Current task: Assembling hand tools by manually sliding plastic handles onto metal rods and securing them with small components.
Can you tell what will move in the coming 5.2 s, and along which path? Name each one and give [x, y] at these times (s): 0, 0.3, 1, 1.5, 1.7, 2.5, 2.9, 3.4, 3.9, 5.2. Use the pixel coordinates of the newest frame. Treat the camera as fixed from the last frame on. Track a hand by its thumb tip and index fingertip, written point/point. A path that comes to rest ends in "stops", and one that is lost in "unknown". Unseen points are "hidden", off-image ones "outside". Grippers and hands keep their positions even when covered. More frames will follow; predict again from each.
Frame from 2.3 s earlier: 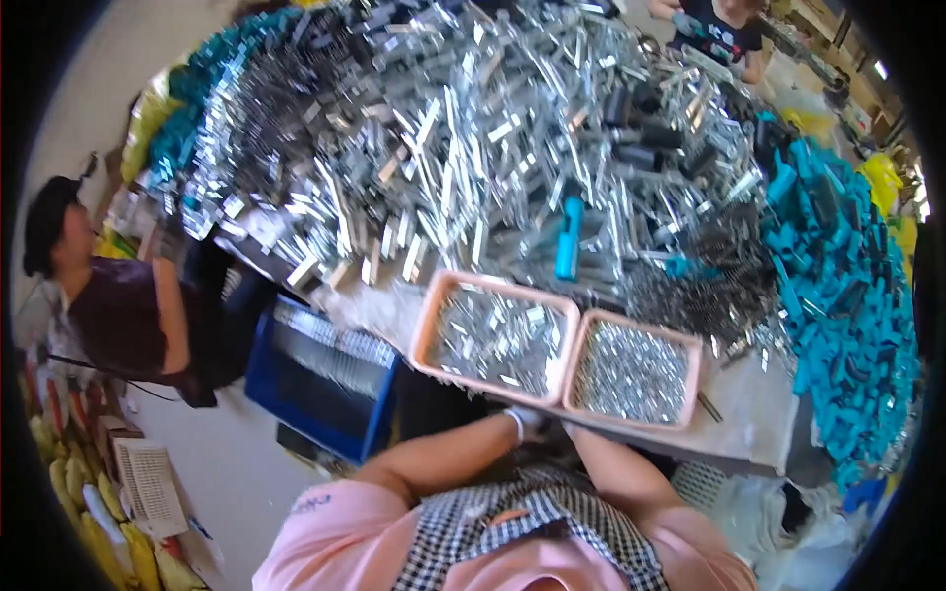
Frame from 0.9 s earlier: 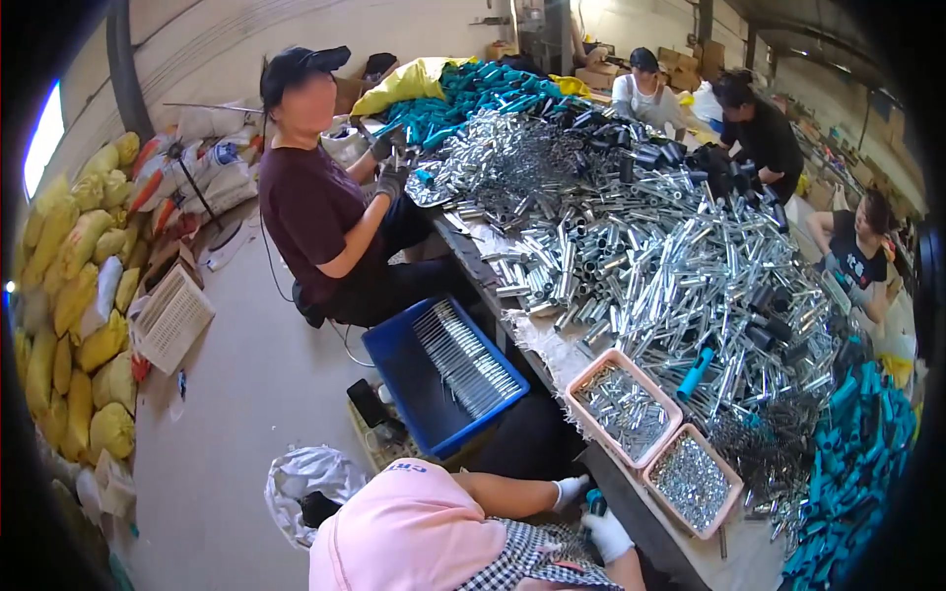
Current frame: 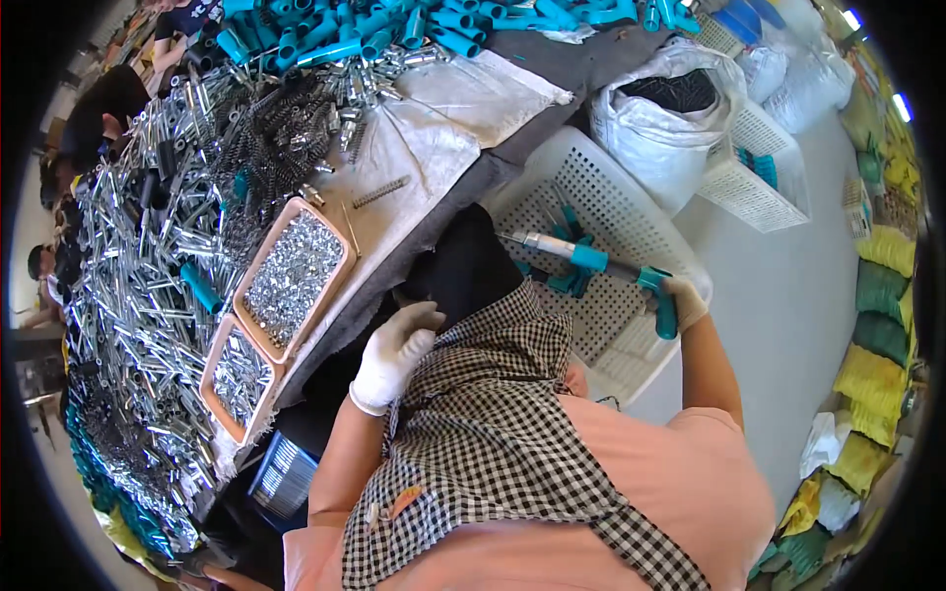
assembled teal and black tool with metal tip: [609, 266] [585, 266] hidden hidden hidden hidden hidden hidden hidden hidden
long slotted metal tube: hidden hidden hidden hidden hidden [230, 356] [308, 362] [318, 239] [310, 339] [316, 425]
short metal sleeve: hidden hidden hidden hidden hidden hidden [275, 381] [338, 258] [296, 362] hidden
left hand: [428, 336]/[432, 310] [427, 346]/[434, 340] [416, 339]/[422, 333] [248, 371]/[261, 358] [245, 382]/[252, 369] [148, 388]/[146, 392] [273, 389]/[266, 374] [258, 360]/[228, 350] [290, 402]/[265, 376] [337, 447]/[324, 437]
right hand: [655, 284]/[636, 280] [606, 250]/[604, 251] [545, 214]/[544, 215] [223, 330]/[210, 309] [171, 322]/[182, 292] [239, 360]/[224, 344] [337, 358]/[285, 340] [319, 233]/[313, 276] [336, 326]/[307, 320] [330, 431]/[287, 424]

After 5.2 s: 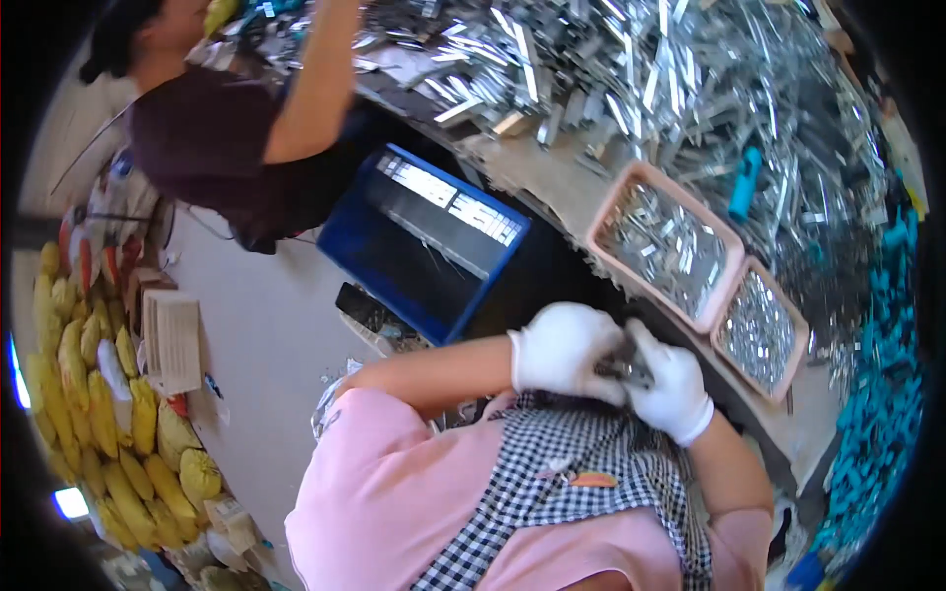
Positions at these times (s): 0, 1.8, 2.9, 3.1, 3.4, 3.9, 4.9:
long slotted metal tube: [630, 366] [664, 378] [707, 418] [707, 419] [712, 413] [716, 413] [727, 407]
short metal sleeve: hidden [646, 353] [698, 399] [697, 401] [702, 395] [707, 395] [721, 387]
metal rod with thick cylindrical end: hidden [467, 192] [684, 367] [685, 370] [690, 367] [694, 371] hidden
left hand: [610, 398]/[598, 359] [475, 207]/[479, 208] [681, 343]/[686, 348] [679, 343]/[688, 353] [685, 337]/[691, 349] [692, 344]/[695, 352] [750, 355]/[731, 335]
right hand: [619, 379]/[626, 325] [652, 390]/[668, 367] [697, 431]/[717, 413] [698, 434]/[718, 414] [699, 431]/[720, 410] [701, 427]/[722, 405] [707, 420]/[730, 400]

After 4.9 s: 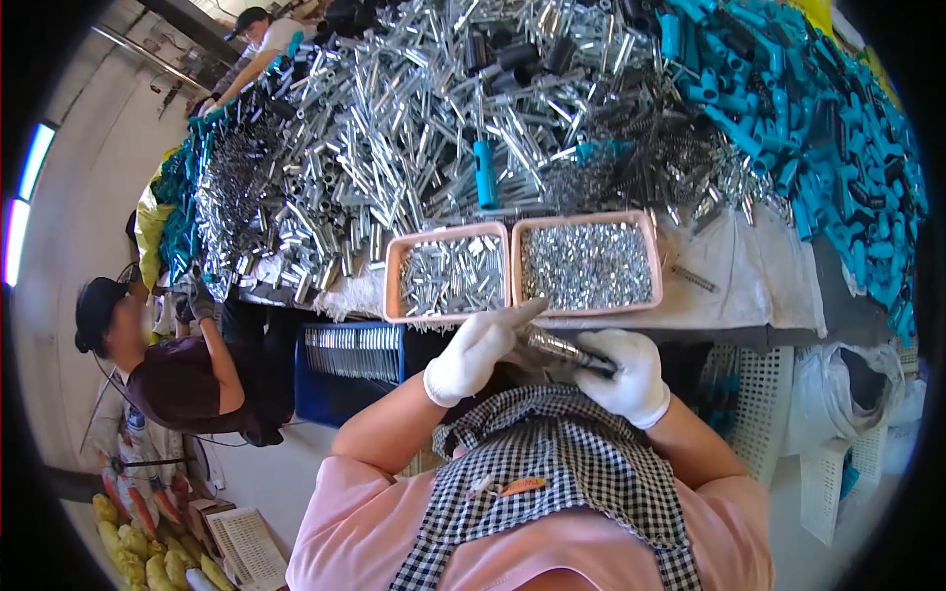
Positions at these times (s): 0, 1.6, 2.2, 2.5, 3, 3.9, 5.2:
teal plastic sleeve: [485, 174] [550, 395] [562, 352] [568, 370] [571, 401] [574, 391] [587, 355]
left hand: [499, 308]/[538, 295] [530, 401]/[540, 377] [477, 272]/[478, 248] [543, 362]/[534, 355] [551, 399]/[554, 386] [549, 393]/[534, 386] [561, 328]/[553, 241]
right hand: [577, 374]/[581, 344] [548, 418]/[551, 376] [567, 379]/[581, 359] [559, 391]/[574, 366] [557, 417]/[572, 392] [565, 408]/[576, 373] [609, 398]/[608, 354]

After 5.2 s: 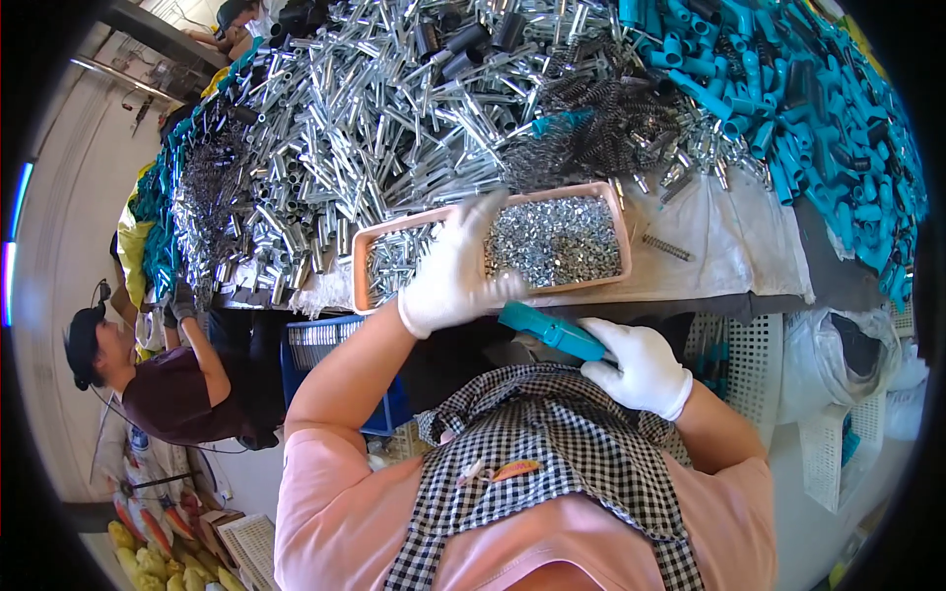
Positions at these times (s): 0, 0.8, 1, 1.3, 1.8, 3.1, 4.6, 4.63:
teal plastic sleeve: [553, 332] [553, 316] [544, 323] [560, 332] [566, 356] [589, 274] [577, 301] [577, 279]
left hand: [526, 307]/[511, 219] [487, 251]/[496, 244] [517, 288]/[510, 280] [536, 334]/[533, 319] [531, 368]/[542, 335] [532, 250]/[534, 241] [550, 310]/[548, 274] [550, 280]/[545, 239]
right hand: [583, 375]/[579, 330] [581, 357]/[583, 313] [576, 357]/[578, 313] [576, 358]/[574, 311] [584, 377]/[570, 343] [616, 298]/[594, 299] [594, 345]/[576, 279] [602, 332]/[584, 271]

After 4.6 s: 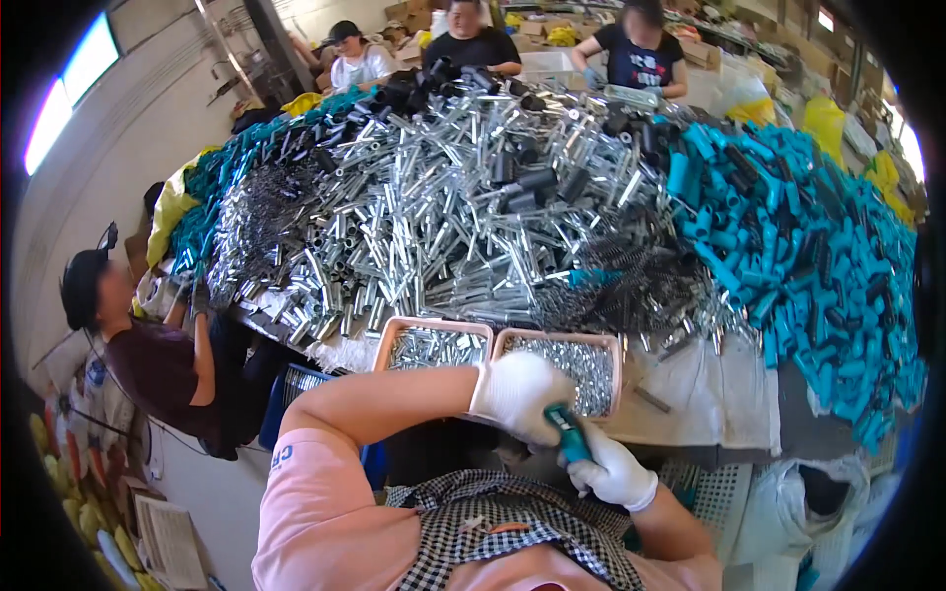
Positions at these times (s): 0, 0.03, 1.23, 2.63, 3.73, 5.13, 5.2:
teal plastic sleeve: [568, 433] [573, 416] [511, 442] hidden hidden hidden hidden
black plastic grip tube: hidden hidden [479, 375] [565, 467] [578, 430] [539, 428] [531, 433]
teal pistol-grip handle: hidden hidden hidden hidden [821, 320] [675, 416] [640, 440]
left hand: [544, 435]/[551, 406] [551, 412]/[557, 377] [474, 395]/[488, 357] [551, 477]/[548, 453] [579, 456]/[571, 429] [526, 443]/[522, 421] [516, 444]/[513, 422]
right hand: [571, 471]/[572, 415] [581, 463]/[580, 410] [535, 475]/[507, 444] [604, 475]/[607, 467] [801, 324]/[822, 320] [674, 430]/[657, 395] [636, 464]/[617, 427]

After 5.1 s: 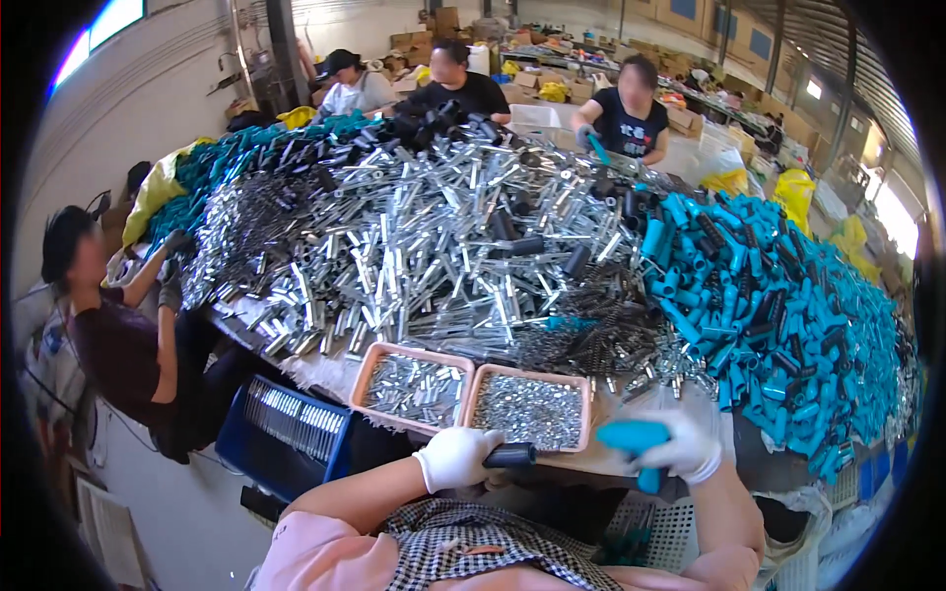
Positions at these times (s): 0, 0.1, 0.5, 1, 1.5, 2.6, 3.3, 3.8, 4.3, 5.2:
black plastic grip tube: [508, 455] [501, 460] [463, 472] [474, 498] [472, 490] [482, 499] [459, 450] [463, 487] [465, 441] hidden
teal pistol-grip handle: [639, 440] [607, 462] [539, 477] [522, 506] [524, 497] [550, 499] [523, 438] [511, 499] [476, 498] hidden
left hand: [497, 469]/[492, 449] [487, 470]/[484, 449] [440, 485]/[440, 468] [456, 513]/[462, 491] [452, 504]/[455, 484] [463, 507]/[466, 495] [459, 486]/[458, 469] [449, 487]/[458, 468] [454, 375]/[467, 376] [485, 478]/[492, 482]
right hand: [638, 452]/[621, 423] [605, 484]/[585, 452] [534, 503]/[524, 465] [523, 517]/[499, 491] [516, 514]/[496, 491] [572, 437]/[558, 408] [562, 443]/[548, 410] [500, 534]/[488, 478] [467, 523]/[480, 449] [669, 386]/[667, 375]

